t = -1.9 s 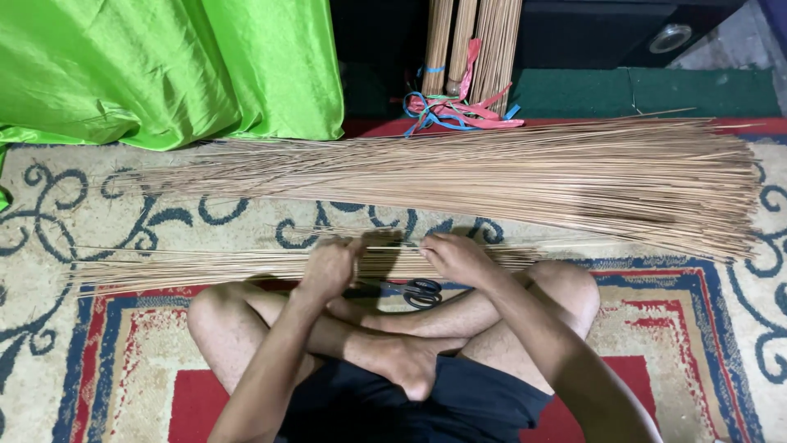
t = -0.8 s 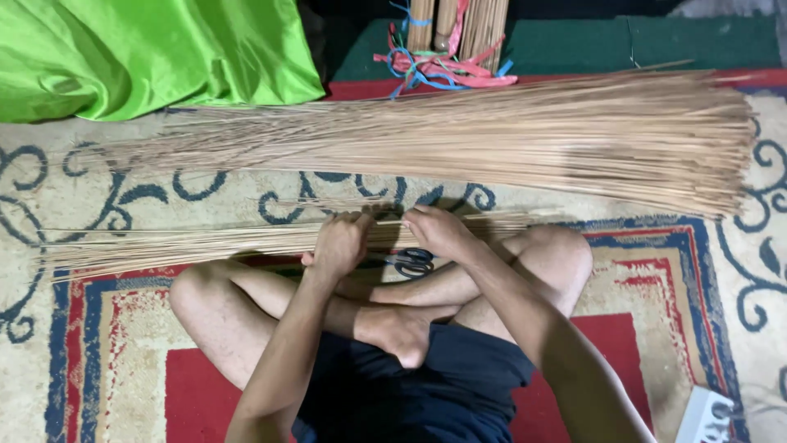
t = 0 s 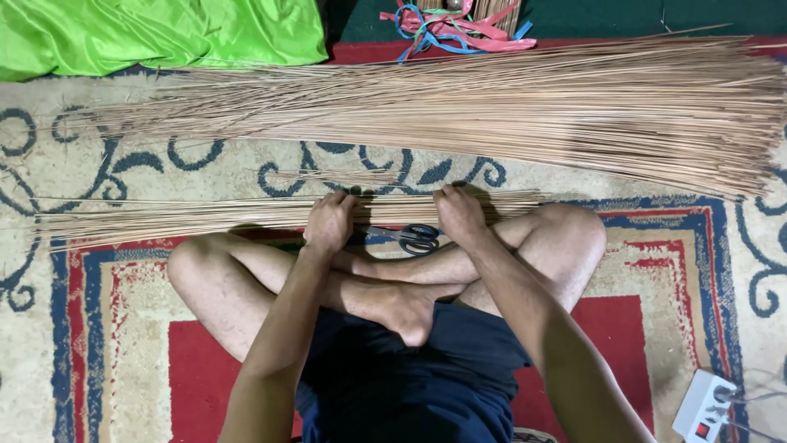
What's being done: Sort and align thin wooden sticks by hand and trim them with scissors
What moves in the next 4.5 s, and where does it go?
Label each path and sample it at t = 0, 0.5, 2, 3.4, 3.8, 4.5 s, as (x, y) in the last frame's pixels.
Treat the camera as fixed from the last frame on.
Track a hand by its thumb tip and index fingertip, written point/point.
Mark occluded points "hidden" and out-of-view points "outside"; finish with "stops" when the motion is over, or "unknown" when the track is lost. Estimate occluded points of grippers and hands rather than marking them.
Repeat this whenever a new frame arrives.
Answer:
left hand: (352, 209)/(354, 204) (355, 208)/(354, 204) (283, 102)/(272, 91) (265, 202)/(269, 198) (311, 189)/(305, 175) (289, 193)/(293, 199)
right hand: (441, 209)/(440, 203) (441, 208)/(440, 199) (400, 147)/(407, 138) (404, 158)/(409, 152) (399, 151)/(398, 150) (404, 163)/(405, 156)

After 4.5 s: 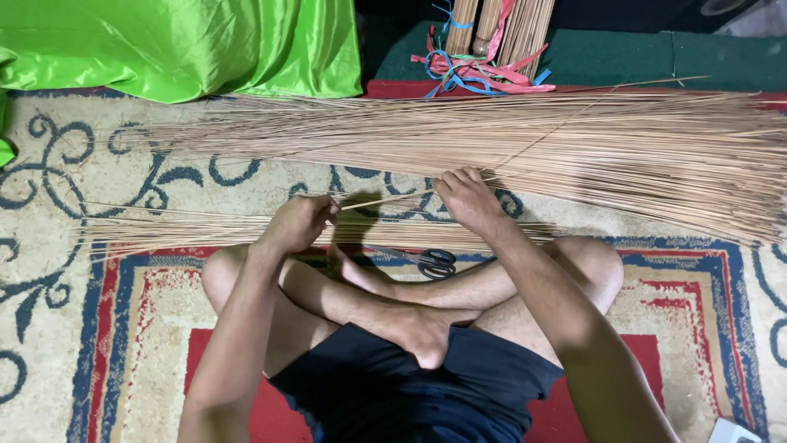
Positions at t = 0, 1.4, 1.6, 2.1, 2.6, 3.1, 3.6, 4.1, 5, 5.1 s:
long thin wooden stick: (384, 201) (353, 211) (342, 215) (295, 219) (278, 222) (258, 217) (259, 219) (255, 218) (332, 205) (340, 203)
left hand: (331, 212)/(334, 218) (363, 217)/(363, 216) (396, 210)/(397, 216) (340, 216)/(343, 227) (393, 231)/(391, 231) (400, 221)/(406, 219) (411, 231)/(415, 234) (412, 232)/(416, 230) (420, 223)/(424, 219) (406, 223)/(411, 219)
right hand: (437, 191)/(438, 185) (448, 204)/(443, 196) (430, 207)/(427, 198) (460, 205)/(458, 196) (444, 211)/(441, 201) (559, 161)/(506, 163) (539, 163)/(476, 168) (469, 204)/(463, 190) (457, 222)/(450, 218) (472, 219)/(467, 218)

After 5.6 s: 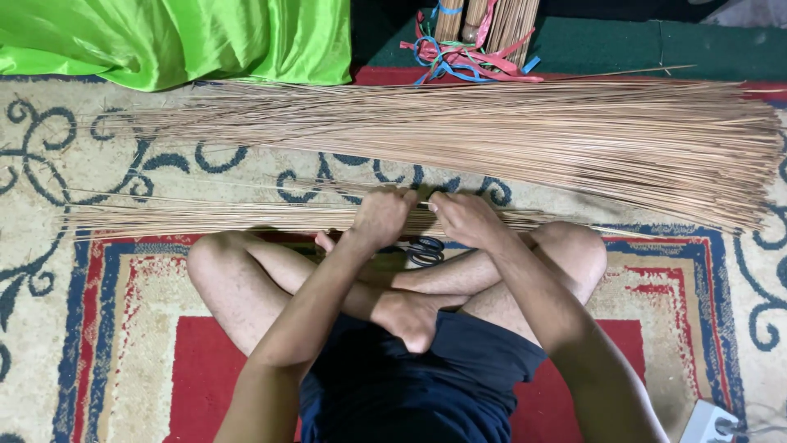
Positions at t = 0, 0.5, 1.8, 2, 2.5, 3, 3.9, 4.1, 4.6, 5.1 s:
black scissors: (416, 249) (416, 249) (416, 249) (416, 249) (416, 249) (416, 247) (451, 236) (431, 215) (407, 210) (406, 209)
long thin wooden stick: (387, 198) (445, 197) (531, 222) (526, 226) (532, 229) (529, 229) (527, 242) (531, 241) (523, 244) (520, 243)
left hand: (401, 208)/(407, 210) (344, 202)/(345, 197) (362, 213)/(373, 204) (355, 201)/(358, 183) (356, 194)/(358, 179) (353, 194)/(358, 182) (363, 200)/(371, 192) (369, 201)/(379, 194) (374, 205)/(385, 206) (373, 205)/(385, 205)
right hand: (438, 212)/(437, 210) (513, 209)/(512, 215) (419, 212)/(417, 216) (417, 217)/(416, 222) (421, 219)/(420, 229) (430, 249)/(439, 251) (465, 263)/(460, 253) (435, 245)/(453, 225) (422, 236)/(442, 223) (419, 229)/(438, 219)

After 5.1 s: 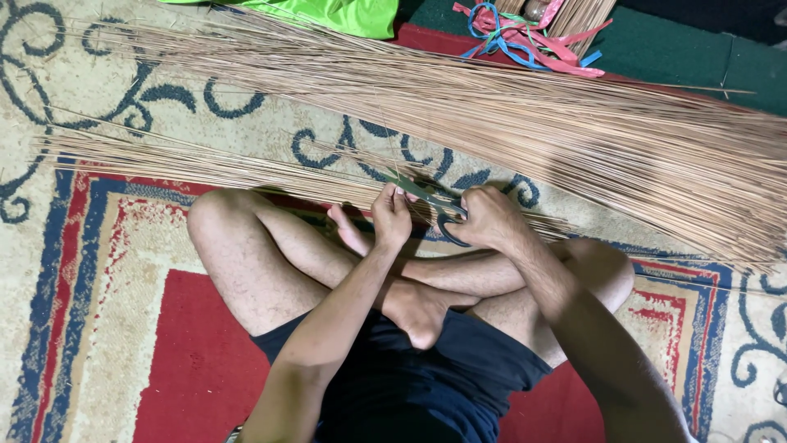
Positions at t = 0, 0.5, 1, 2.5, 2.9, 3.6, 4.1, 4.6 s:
black scissors: (438, 203) (435, 195) (435, 196) (431, 239) stops
long thin wooden stick: (547, 258) (546, 268) (546, 269) (496, 221) (507, 211) (438, 190) (390, 183) (373, 185)
left hand: (397, 188)/(410, 191) (399, 190)/(411, 189) (406, 197)/(414, 196) (288, 151)/(294, 138) (414, 206)/(424, 175) (378, 209)/(383, 184) (339, 177)/(336, 175) (358, 195)/(366, 186)
right hand: (450, 228)/(469, 220) (447, 221)/(470, 214) (447, 214)/(462, 200) (478, 218)/(473, 226) (451, 202)/(445, 203) (464, 206)/(462, 207) (481, 209)/(481, 207) (496, 220)/(501, 211)

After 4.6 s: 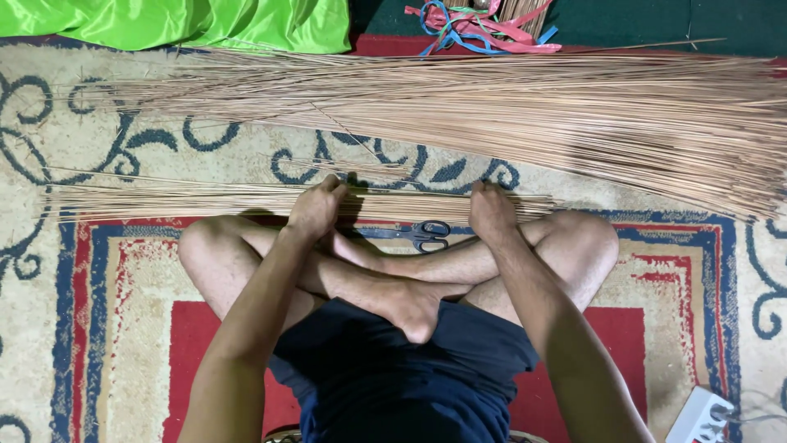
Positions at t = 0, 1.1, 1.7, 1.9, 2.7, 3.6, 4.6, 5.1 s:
small bunch of short stick offcuts: (347, 166) (348, 168) (339, 165) (336, 163) (326, 161) (348, 163) stops
left hand: (336, 202)/(343, 193) (312, 181)/(308, 173) (308, 174)/(304, 170) (300, 168)/(296, 165) (250, 158)/(247, 148) (283, 167)/(260, 142) (280, 170)/(279, 151) (279, 169)/(281, 147)
right hand: (476, 206)/(480, 196) (395, 171)/(398, 166) (365, 153)/(369, 148) (360, 151)/(364, 145) (354, 178)/(350, 148) (400, 178)/(400, 155) (414, 178)/(416, 164) (412, 180)/(413, 162)

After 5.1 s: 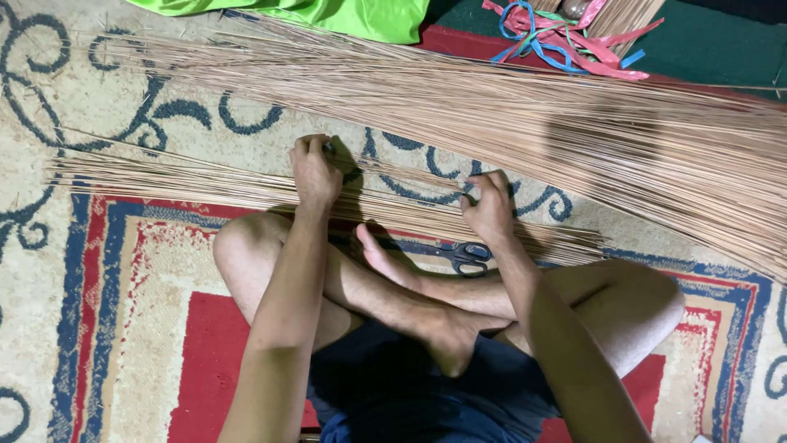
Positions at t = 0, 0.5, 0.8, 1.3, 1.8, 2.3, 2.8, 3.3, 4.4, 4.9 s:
small bunch of short stick offcuts: (406, 174) (407, 175) (407, 174) (401, 174) (391, 169) (395, 176) stops
long thin wooden stick: hidden hidden hidden hidden (387, 115) (388, 135) (412, 176) (462, 178) (431, 187) (384, 192)
left hand: (323, 168)/(327, 144) (373, 178)/(382, 161) (374, 177)/(380, 166) (354, 147)/(352, 131) (344, 109)/(340, 108) (347, 153)/(341, 136) (349, 178)/(352, 182) (451, 190)/(457, 185) (409, 188)/(405, 187) (447, 209)/(448, 204)
right hand: (463, 199)/(469, 181) (431, 188)/(429, 181) (431, 187)/(429, 183) (428, 168)/(427, 159) (418, 161)/(419, 152) (413, 153)/(410, 130) (472, 182)/(469, 173) (471, 188)/(471, 183) (578, 227)/(572, 227) (598, 237)/(592, 235)

